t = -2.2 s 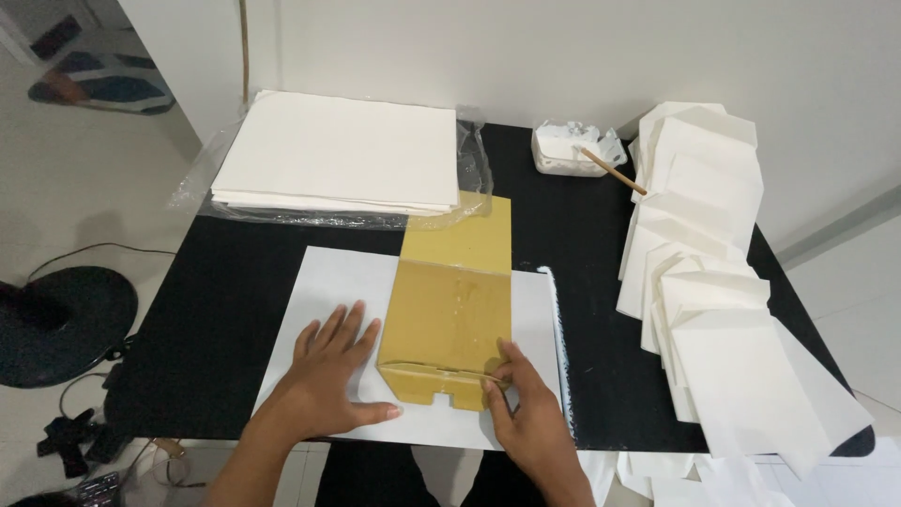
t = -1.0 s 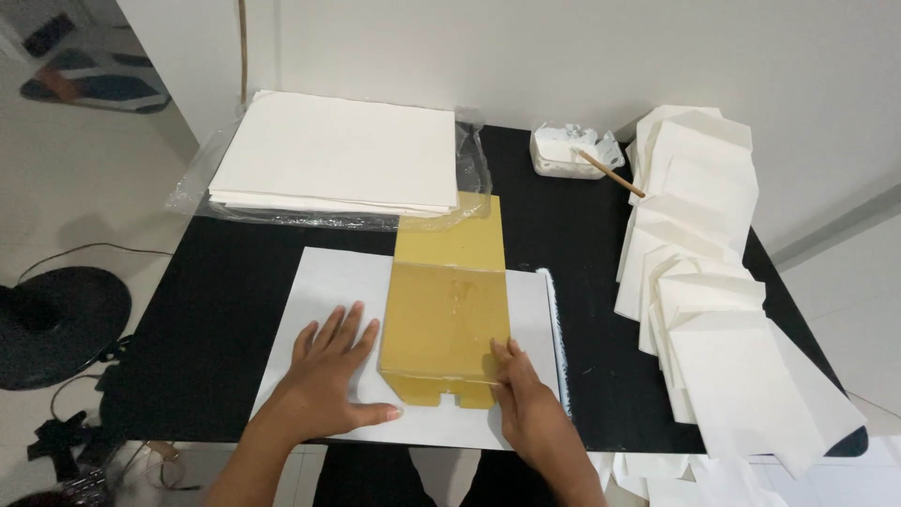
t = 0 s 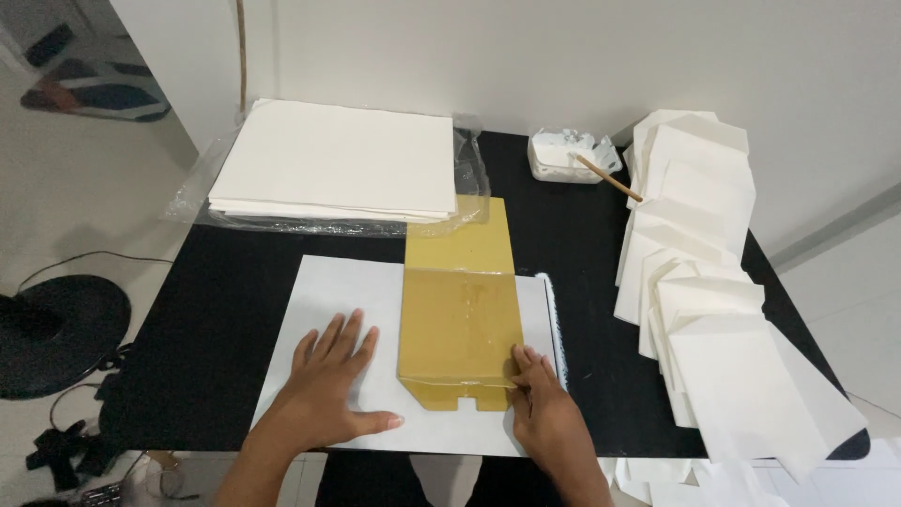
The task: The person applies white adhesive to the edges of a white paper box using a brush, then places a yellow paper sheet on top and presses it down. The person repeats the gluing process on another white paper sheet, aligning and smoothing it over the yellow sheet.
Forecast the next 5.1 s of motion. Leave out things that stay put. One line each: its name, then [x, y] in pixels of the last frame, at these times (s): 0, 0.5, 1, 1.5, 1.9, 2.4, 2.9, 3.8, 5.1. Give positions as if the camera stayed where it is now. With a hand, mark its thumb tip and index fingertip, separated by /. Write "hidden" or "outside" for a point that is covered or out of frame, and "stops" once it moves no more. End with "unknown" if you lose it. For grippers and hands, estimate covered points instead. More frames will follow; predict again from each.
left hand: [398, 423]/[376, 331] [398, 422]/[375, 330] [397, 423]/[376, 330] [406, 415]/[387, 329] [427, 427]/[412, 326] [431, 427]/[415, 329] [428, 430]/[415, 330] [421, 423]/[400, 327] [386, 453]/[371, 367]
right hand: [515, 389]/[516, 350] [511, 392]/[514, 350] [505, 400]/[511, 352] [485, 421]/[507, 363] [481, 423]/[513, 365] [503, 415]/[513, 370] [612, 380]/[597, 353] [541, 421]/[550, 382] [490, 405]/[485, 373]

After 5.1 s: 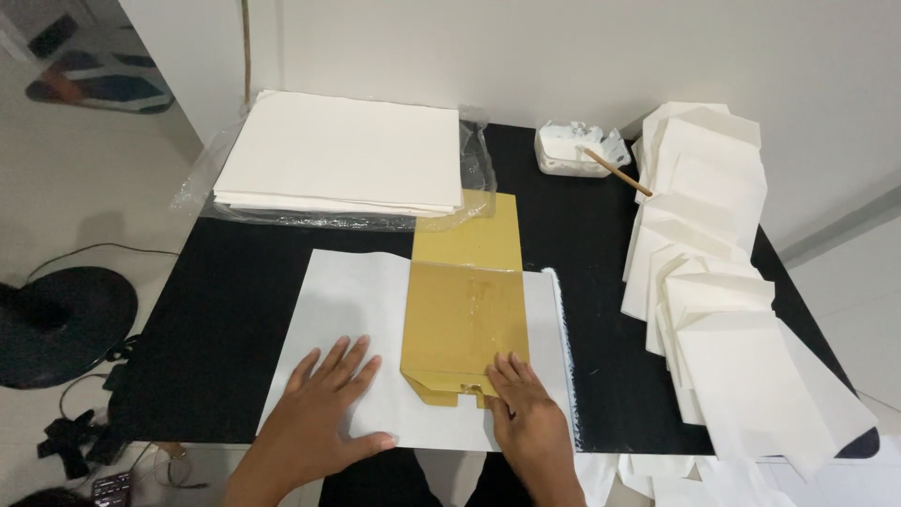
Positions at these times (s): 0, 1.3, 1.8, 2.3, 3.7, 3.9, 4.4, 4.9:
yellow cardboard template: [467, 301] [466, 299] [466, 298] [465, 297] [473, 237] stops
white paper sheet: [386, 338] [382, 343] [380, 320] [380, 320] [446, 342] [474, 348] stops
left hand: [392, 444]/[377, 358] [355, 308]/[313, 293] [423, 425]/[401, 349] [423, 429]/[395, 346] [424, 337]/[406, 307] [462, 337]/[436, 303] [455, 355]/[456, 301] [465, 375]/[464, 288]
right hand: [495, 397]/[490, 366] [492, 390]/[487, 366] [493, 393]/[489, 365] [492, 388]/[490, 362] [500, 383]/[494, 355] [522, 367]/[520, 340] [500, 377]/[519, 339] [500, 396]/[516, 354]

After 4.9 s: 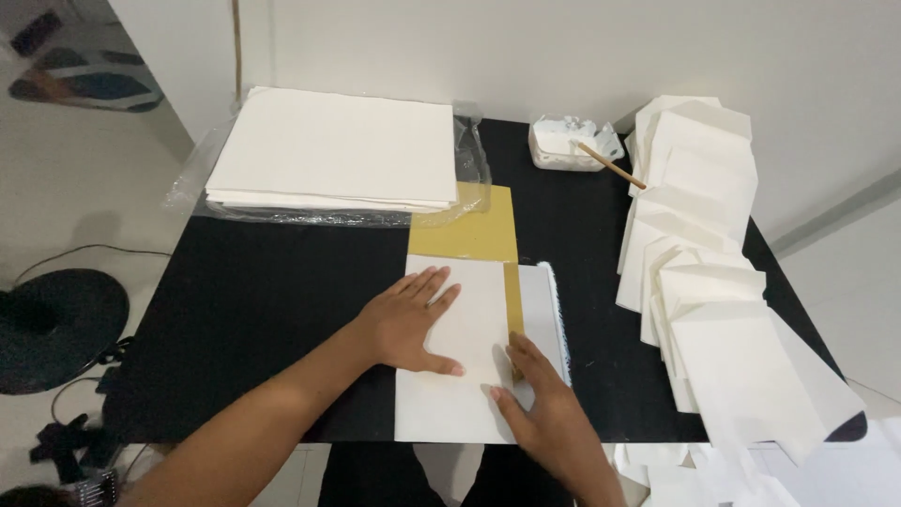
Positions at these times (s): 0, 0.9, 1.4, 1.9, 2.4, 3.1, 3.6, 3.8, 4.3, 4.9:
white paper sheet: [472, 345] [480, 356] [470, 356] [468, 350] [464, 363] [463, 366] [464, 364] [463, 363] [461, 364] [466, 334]
left hand: [461, 373]/[459, 286] [459, 408]/[468, 289] [459, 404]/[473, 294] [472, 355]/[472, 299] [467, 351]/[508, 303] [468, 354]/[503, 303] [492, 343]/[502, 302] [491, 327]/[502, 301] [483, 316]/[503, 304] [482, 310]/[495, 308]
right hand: [497, 393]/[512, 351] [555, 430]/[552, 455] [513, 428]/[516, 442] [508, 442]/[510, 449] [506, 447]/[508, 445] [543, 395]/[535, 373] [523, 308]/[507, 287] [515, 311]/[508, 275] [530, 458]/[529, 359] [434, 430]/[391, 356]

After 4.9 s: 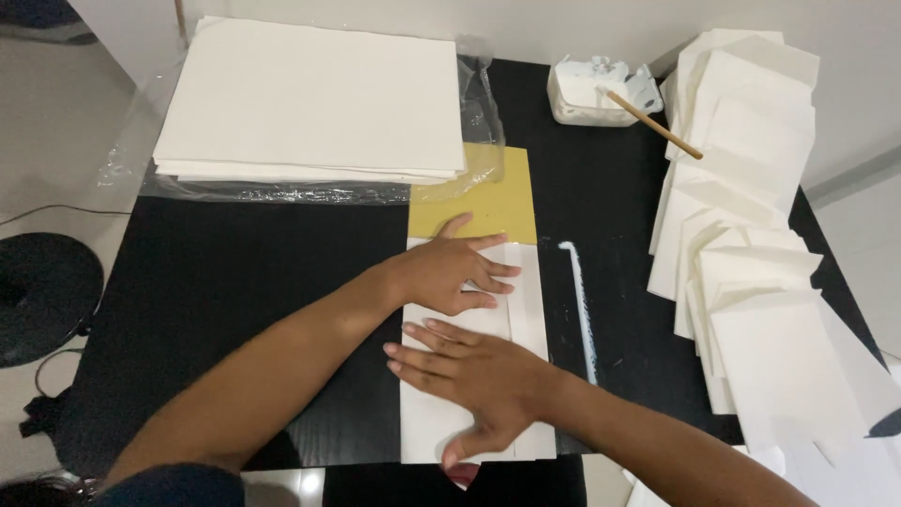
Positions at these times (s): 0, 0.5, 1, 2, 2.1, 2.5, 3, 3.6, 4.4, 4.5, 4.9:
white paper sheet: [474, 324] [472, 354] [469, 354] [490, 353] stops
wooden glue brush: [652, 123] [652, 123] [652, 123] [652, 123] [652, 123] [652, 123] [652, 123] [697, 106] [685, 125] [665, 124] [671, 128]
left hand: [495, 302]/[508, 296] [497, 301]/[511, 295] [495, 303]/[509, 294] [503, 310]/[541, 315] [509, 313]/[540, 315] [526, 333]/[544, 317] [531, 336]/[541, 312] [538, 332]/[545, 307] stops
right hand: [447, 465]/[391, 369] outside outside/[481, 452] [690, 399]/[688, 355] [699, 400]/[691, 350] [715, 398]/[694, 335] [654, 207]/[703, 188] [717, 114]/[709, 107] [725, 131]/[708, 126] [703, 127]/[687, 125] [720, 121]/[694, 134]

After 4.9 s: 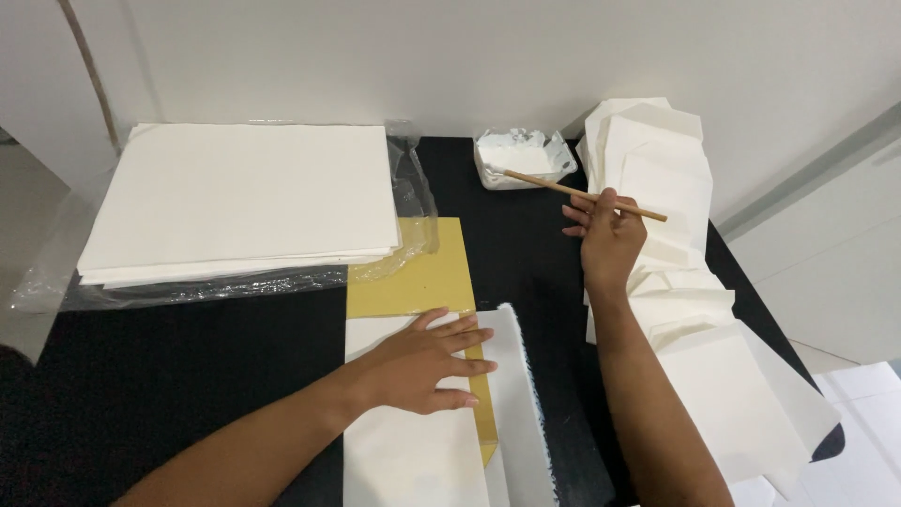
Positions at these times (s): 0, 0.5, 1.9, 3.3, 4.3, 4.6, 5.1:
wooden glue brush: [577, 193] [615, 173] [615, 245] [615, 241] [586, 259] [593, 254] [607, 249]
right hand: [615, 186]/[598, 197] [676, 168]/[645, 180] [636, 224]/[611, 225] [628, 227]/[608, 232] [587, 227]/[585, 240] [592, 225]/[590, 237] [605, 231]/[605, 237]

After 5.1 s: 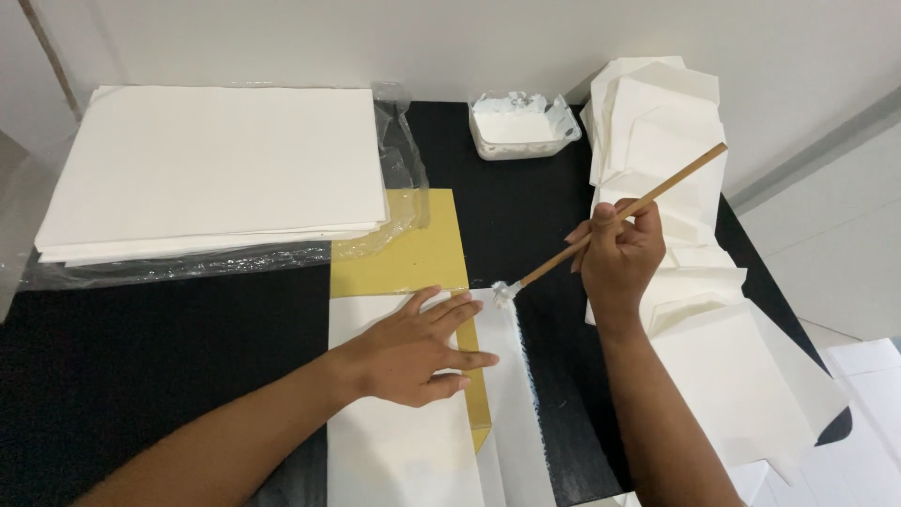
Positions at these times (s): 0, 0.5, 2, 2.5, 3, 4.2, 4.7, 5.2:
wooden glue brush: [611, 221] [672, 222] [615, 240] [741, 294] [670, 308] [647, 333] [699, 415] [658, 387]
right hand: [610, 201]/[609, 208] [703, 224]/[656, 203] [630, 228]/[598, 243] [659, 280]/[661, 274] [655, 304]/[612, 287] [611, 329]/[589, 340] [591, 386]/[592, 380] [579, 401]/[578, 399]

